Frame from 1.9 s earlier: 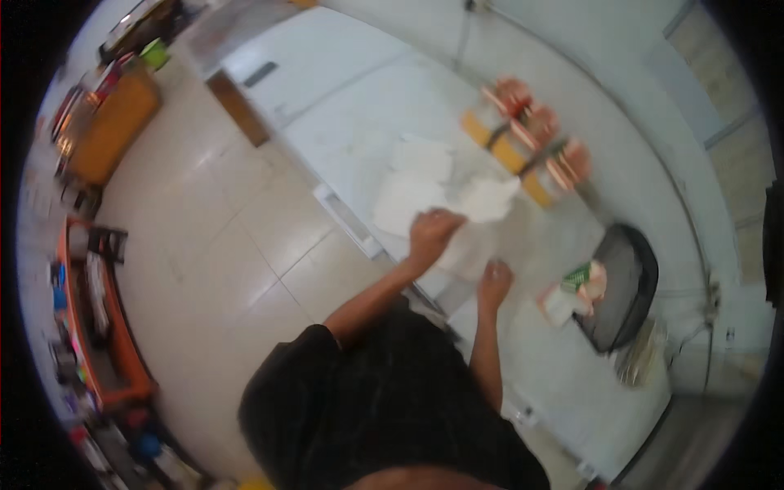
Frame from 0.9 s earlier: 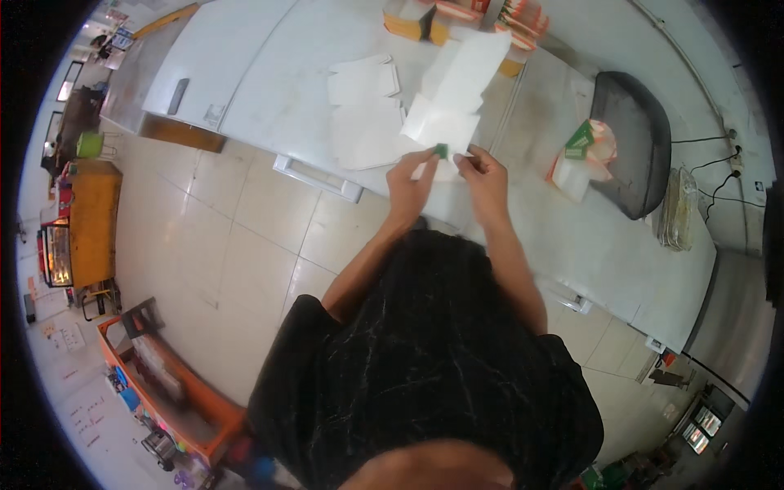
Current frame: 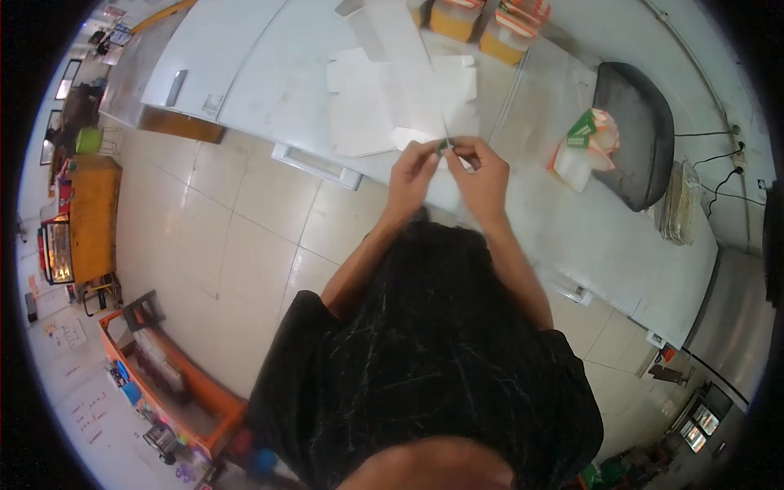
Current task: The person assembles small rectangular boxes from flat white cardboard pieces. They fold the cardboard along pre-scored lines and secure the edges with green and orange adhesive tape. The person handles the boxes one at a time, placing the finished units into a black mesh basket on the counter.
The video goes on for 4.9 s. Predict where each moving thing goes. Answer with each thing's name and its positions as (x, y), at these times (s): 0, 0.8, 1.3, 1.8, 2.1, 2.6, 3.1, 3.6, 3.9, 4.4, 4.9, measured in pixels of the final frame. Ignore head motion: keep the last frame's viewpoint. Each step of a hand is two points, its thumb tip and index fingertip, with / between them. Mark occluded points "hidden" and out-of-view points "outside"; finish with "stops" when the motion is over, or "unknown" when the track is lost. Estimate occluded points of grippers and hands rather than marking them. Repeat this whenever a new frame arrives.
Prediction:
printed cardboard food box: (404, 76) (384, 79) (411, 84) (434, 117) (428, 129) (423, 161) (431, 170) (421, 174) (418, 175) (417, 177) (413, 171)
left hand: (437, 158)/(442, 144) (423, 161)/(428, 147) (442, 176)/(444, 157) (422, 177)/(434, 160) (425, 159)/(431, 149) (430, 158)/(435, 157) (442, 173)/(446, 165) (445, 178)/(445, 169) (443, 178)/(443, 166) stops
right hand: (450, 152)/(454, 141) (434, 162)/(441, 152) (444, 141)/(452, 134) (471, 146)/(468, 152) (462, 163)/(463, 147) (464, 181)/(457, 164) (471, 171)/(471, 170) (464, 175)/(466, 170) (462, 176)/(465, 171) (459, 177)/(462, 173) (453, 179)/(453, 171)

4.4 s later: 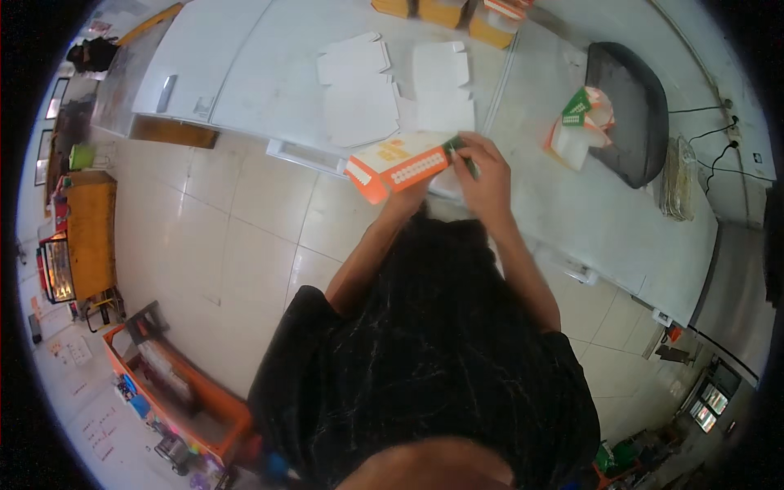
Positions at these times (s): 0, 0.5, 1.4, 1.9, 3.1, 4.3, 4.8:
printed cardboard food box: (414, 162) (410, 156) (416, 159) (368, 175) (458, 222) (546, 250) (538, 268)
left hand: (439, 161)/(438, 148) (437, 157)/(435, 148) (391, 130)/(402, 126) (398, 157)/(394, 142) (471, 212)/(465, 202) (550, 242)/(551, 232) (545, 250)/(545, 243)
right hand: (457, 158)/(460, 153) (451, 160)/(451, 153) (445, 144)/(435, 129) (423, 144)/(422, 142) (484, 206)/(486, 202) (570, 245)/(574, 243) (564, 254)/(566, 250)

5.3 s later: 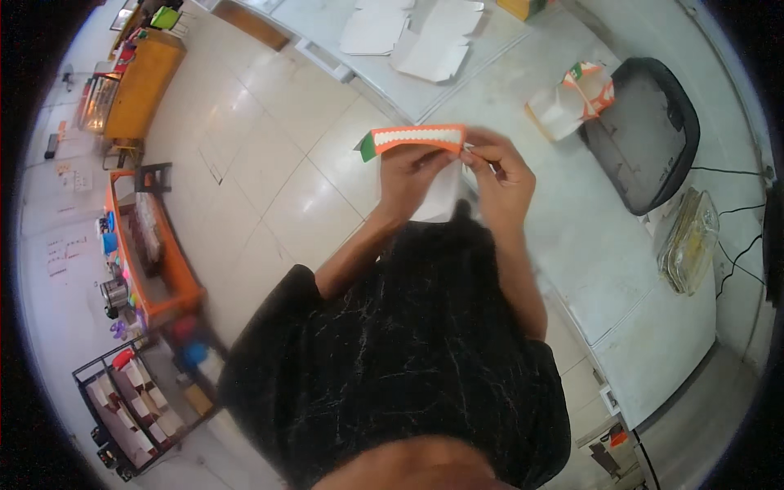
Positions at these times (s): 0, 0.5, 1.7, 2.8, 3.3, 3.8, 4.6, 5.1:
printed cardboard food box: (426, 159) (377, 110) (444, 91) (420, 107) (404, 105) (401, 108) (390, 91) (393, 103)
left hand: (449, 154)/(451, 140) (449, 146)/(451, 131) (448, 156)/(443, 149) (451, 163)/(454, 153) (446, 163)/(448, 152) (445, 162)/(446, 153) (435, 149)/(439, 139) (434, 151)/(436, 137)
right hand: (463, 156)/(467, 149) (510, 151)/(458, 147) (470, 153)/(466, 160) (467, 156)/(467, 136) (461, 152)/(461, 130) (461, 153)/(460, 130) (453, 138)/(458, 128) (449, 139)/(455, 136)

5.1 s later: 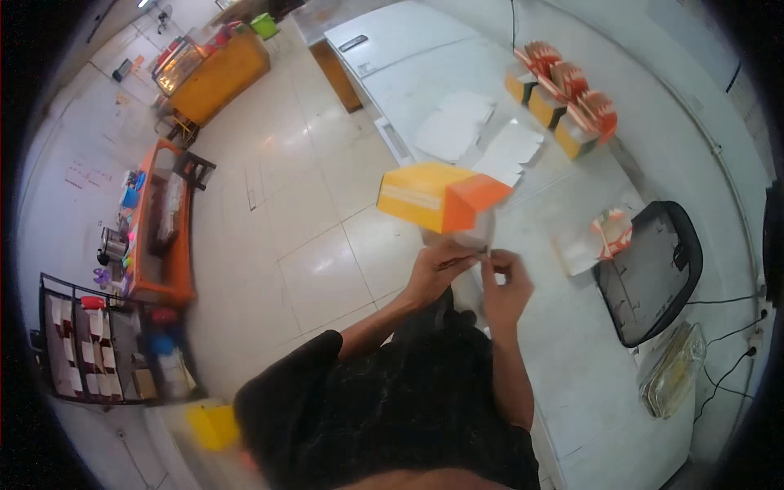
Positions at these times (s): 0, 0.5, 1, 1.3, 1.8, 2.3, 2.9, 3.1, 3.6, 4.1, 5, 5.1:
printed cardboard food box: (451, 212) (449, 203) (441, 207) (444, 202) (444, 200) (440, 191) stops
left hand: (470, 262)/(475, 251) (470, 258)/(474, 252) (466, 257)/(470, 251) (466, 251)/(470, 246) (470, 253)/(474, 246) (467, 247)/(472, 237) (467, 249)/(471, 239) (464, 250)/(469, 240) (465, 247)/(471, 236) (470, 246)/(473, 239) (461, 243)/(467, 235) (463, 244)/(471, 236)
right hand: (486, 256)/(492, 255) (485, 255)/(493, 252) (481, 254)/(486, 249) (480, 253)/(486, 246) (485, 254)/(487, 252) (486, 247)/(487, 245) (486, 250)/(488, 244) (484, 251)/(485, 244) (482, 248)/(483, 243) (487, 248)/(484, 243) (486, 253)/(486, 234) (483, 254)/(485, 236)

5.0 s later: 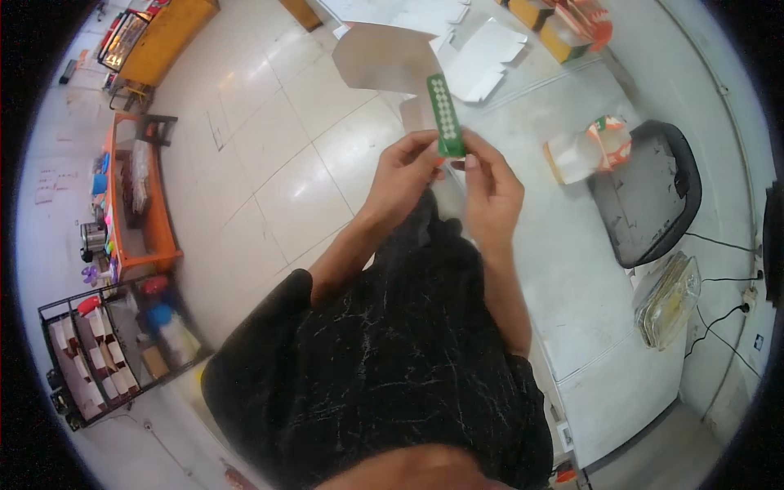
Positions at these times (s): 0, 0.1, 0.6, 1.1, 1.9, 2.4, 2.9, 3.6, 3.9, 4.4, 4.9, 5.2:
printed cardboard food box: (407, 83) (405, 84) (416, 87) (401, 88) (445, 85) (479, 130) (477, 153) (468, 163) (468, 164) (465, 163) (463, 158) (462, 148)
left hand: (437, 147)/(444, 138) (440, 148)/(449, 139) (450, 152)/(457, 145) (446, 158)/(451, 146) (436, 154)/(441, 147) (438, 173)/(442, 166) (468, 178)/(471, 170) (474, 170)/(479, 166) (476, 170)/(481, 165) (475, 170)/(479, 163) (471, 163)/(476, 155) (474, 154)/(479, 150)
right hand: (468, 157)/(467, 135) (464, 158)/(466, 137) (474, 156)/(472, 153) (466, 161)/(469, 156) (471, 172)/(477, 149) (526, 144)/(527, 135) (506, 163)/(501, 164) (488, 168)/(490, 168) (491, 169)/(494, 170) (486, 168)/(489, 168) (487, 171)/(488, 162) (482, 168)/(483, 159)

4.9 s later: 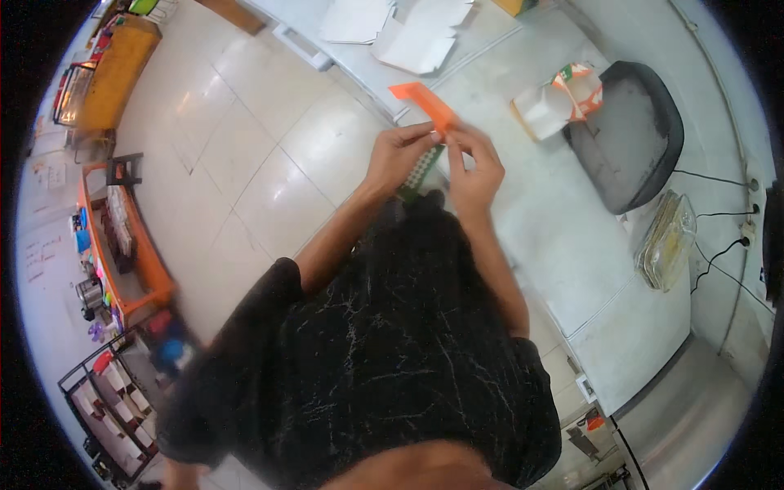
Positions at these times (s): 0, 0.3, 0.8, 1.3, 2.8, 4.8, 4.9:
printed cardboard food box: (425, 135) (422, 124) (426, 147) (412, 64) (342, 17) (361, 4) (360, 2)
left hand: (435, 138)/(439, 128) (436, 129)/(441, 122) (449, 128)/(451, 122) (420, 68)/(428, 68) (358, 21)/(357, 17) (367, 16)/(371, 10) (370, 14)/(373, 8)
right hand: (452, 143)/(452, 134) (447, 141)/(446, 132) (462, 108)/(463, 93) (442, 80)/(447, 65) (362, 8)/(365, 5) (374, 0)/outside outside

